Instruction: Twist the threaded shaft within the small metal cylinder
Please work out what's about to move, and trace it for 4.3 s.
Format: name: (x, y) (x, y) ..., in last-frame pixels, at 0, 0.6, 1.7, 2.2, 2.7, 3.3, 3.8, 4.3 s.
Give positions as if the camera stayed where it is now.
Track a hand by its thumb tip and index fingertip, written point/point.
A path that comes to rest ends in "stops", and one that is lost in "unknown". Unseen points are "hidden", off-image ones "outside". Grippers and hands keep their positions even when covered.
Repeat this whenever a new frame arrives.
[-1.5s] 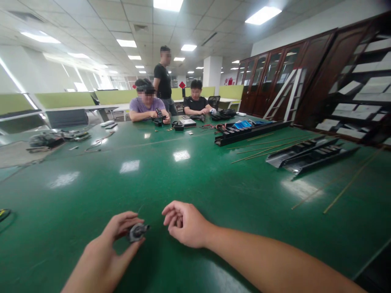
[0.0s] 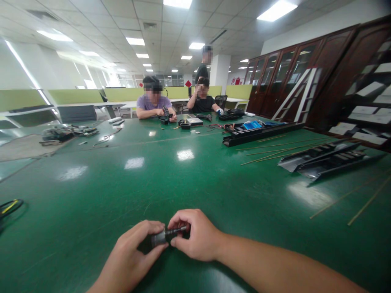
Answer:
small metal cylinder with threaded shaft: (166, 236) (165, 238) (164, 233) (163, 228) (165, 229) stops
left hand: (162, 243)/(163, 234) (163, 242)/(164, 233) (162, 238)/(166, 224) (161, 235)/(169, 222) (162, 237)/(163, 228) stops
right hand: (175, 244)/(169, 234) (172, 241)/(169, 238) (175, 244)/(171, 240) (175, 240)/(167, 224) (173, 237)/(168, 224) (171, 236)/(168, 232) stops

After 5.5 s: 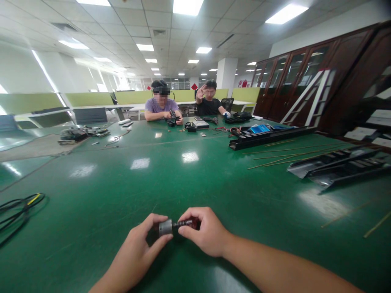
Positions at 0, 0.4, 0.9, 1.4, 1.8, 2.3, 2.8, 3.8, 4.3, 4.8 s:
left hand: (168, 234)/(168, 223) (167, 234)/(167, 223) (167, 233)/(167, 223) (164, 233)/(165, 222) (165, 232)/(165, 220) (164, 232)/(163, 220) (163, 232)/(163, 220) (162, 230)/(163, 219) stops
right hand: (180, 231)/(179, 228) (181, 231)/(179, 227) (179, 229)/(180, 227) (180, 228)/(181, 225) (181, 227)/(181, 226) (181, 226)/(182, 224) stops

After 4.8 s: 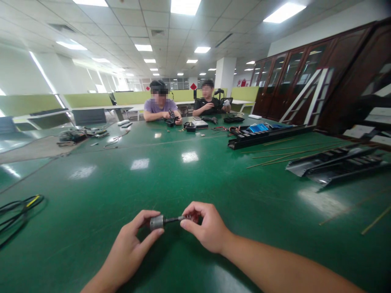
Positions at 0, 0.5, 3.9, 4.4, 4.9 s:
right hand: (182, 222)/(183, 222) (183, 222)/(183, 220) (177, 239)/(172, 230) (179, 239)/(172, 230) (182, 233)/(175, 225)

